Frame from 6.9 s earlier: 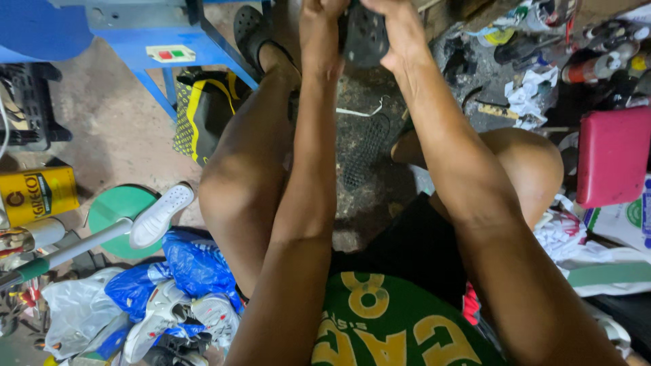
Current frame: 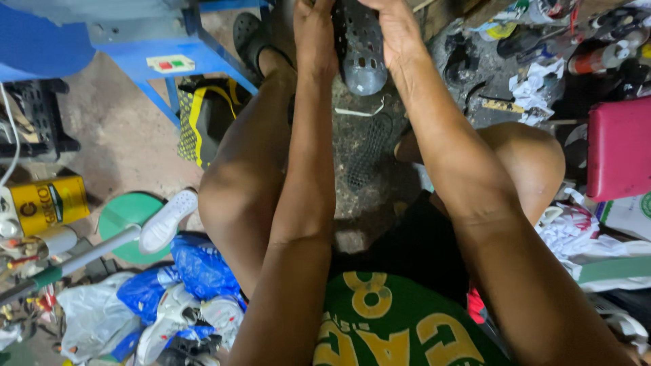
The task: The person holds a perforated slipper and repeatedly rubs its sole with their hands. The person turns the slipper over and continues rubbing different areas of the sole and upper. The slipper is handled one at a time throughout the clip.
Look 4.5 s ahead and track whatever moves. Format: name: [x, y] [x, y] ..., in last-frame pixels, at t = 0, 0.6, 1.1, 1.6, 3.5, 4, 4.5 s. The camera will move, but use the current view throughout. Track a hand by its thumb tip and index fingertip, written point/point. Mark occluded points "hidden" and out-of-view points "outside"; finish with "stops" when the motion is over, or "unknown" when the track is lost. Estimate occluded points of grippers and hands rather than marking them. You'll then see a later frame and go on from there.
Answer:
left hand: outside outside [334, 8]/outside outside outside [340, 10]/outside [339, 8]/outside

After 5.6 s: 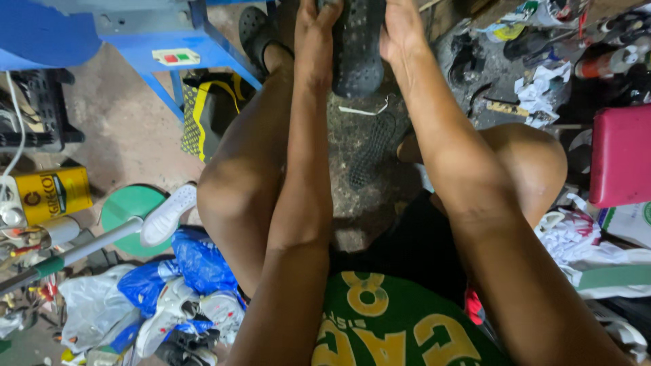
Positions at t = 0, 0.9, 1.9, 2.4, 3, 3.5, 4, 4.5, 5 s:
black perforated slipper sole: [359, 41] [353, 43] [356, 43] [357, 55] [348, 47] stops
left hand: [339, 5]/outside outside [337, 19]/outside [343, 30]/outside [328, 22]/outside [334, 38]/outside [333, 27]/outside [333, 31]/outside [333, 33]/outside
right hand: outside outside outside [369, 5]/outside outside [360, 6]/outside outside outside outside

